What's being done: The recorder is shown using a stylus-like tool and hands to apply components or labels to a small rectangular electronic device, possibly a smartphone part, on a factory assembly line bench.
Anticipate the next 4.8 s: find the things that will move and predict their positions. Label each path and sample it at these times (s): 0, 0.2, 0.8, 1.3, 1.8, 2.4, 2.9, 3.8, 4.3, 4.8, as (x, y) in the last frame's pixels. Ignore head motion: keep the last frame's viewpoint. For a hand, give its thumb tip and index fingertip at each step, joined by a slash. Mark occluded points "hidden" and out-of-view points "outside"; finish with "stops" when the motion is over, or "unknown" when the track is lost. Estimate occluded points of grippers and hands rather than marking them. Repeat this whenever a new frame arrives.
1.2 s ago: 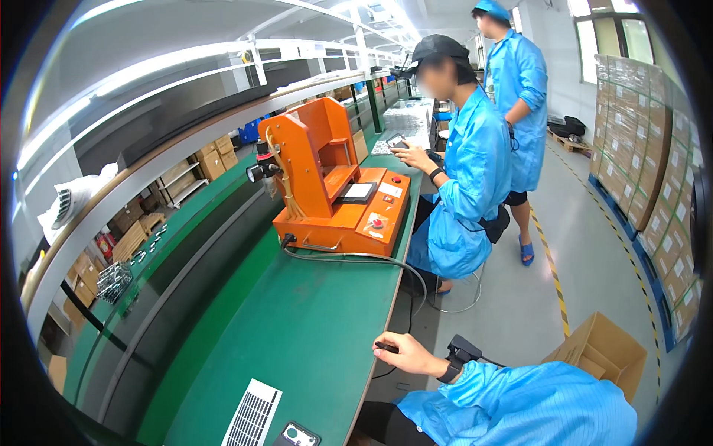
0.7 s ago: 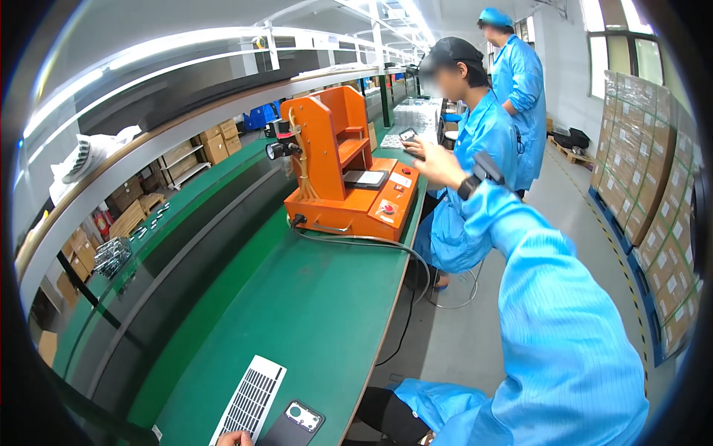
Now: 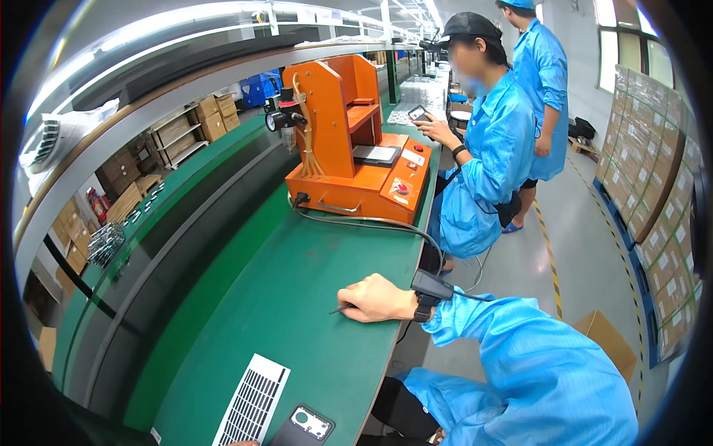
black tweezers: (344, 307) (341, 305) (344, 302) (342, 301) (339, 302) (339, 308) (349, 307) (366, 289) (361, 262) (278, 326)
right hand: (347, 312)/(349, 303) (342, 310)/(348, 303) (343, 307)/(351, 302) (342, 306)/(349, 300) (340, 307)/(348, 303) (341, 312)/(346, 307) (348, 312)/(352, 306) (360, 295)/(365, 290) (360, 274)/(358, 256) (267, 350)/(284, 352)

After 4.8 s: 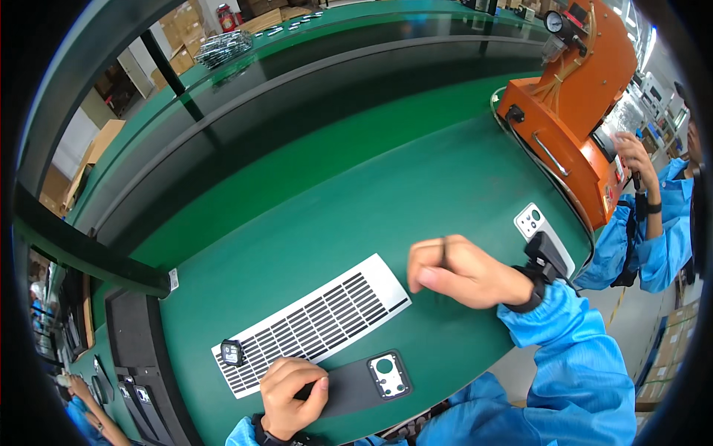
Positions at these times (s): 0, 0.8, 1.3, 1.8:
black tweezers: (443, 254) (408, 264) (400, 262) (399, 262)
left hand: (324, 380)/(321, 376) (384, 375)/(379, 328) (378, 370)/(375, 325) unknown
right hand: (413, 278)/(424, 285) (401, 288)/(397, 283) (395, 288)/(392, 280) (394, 289)/(391, 281)

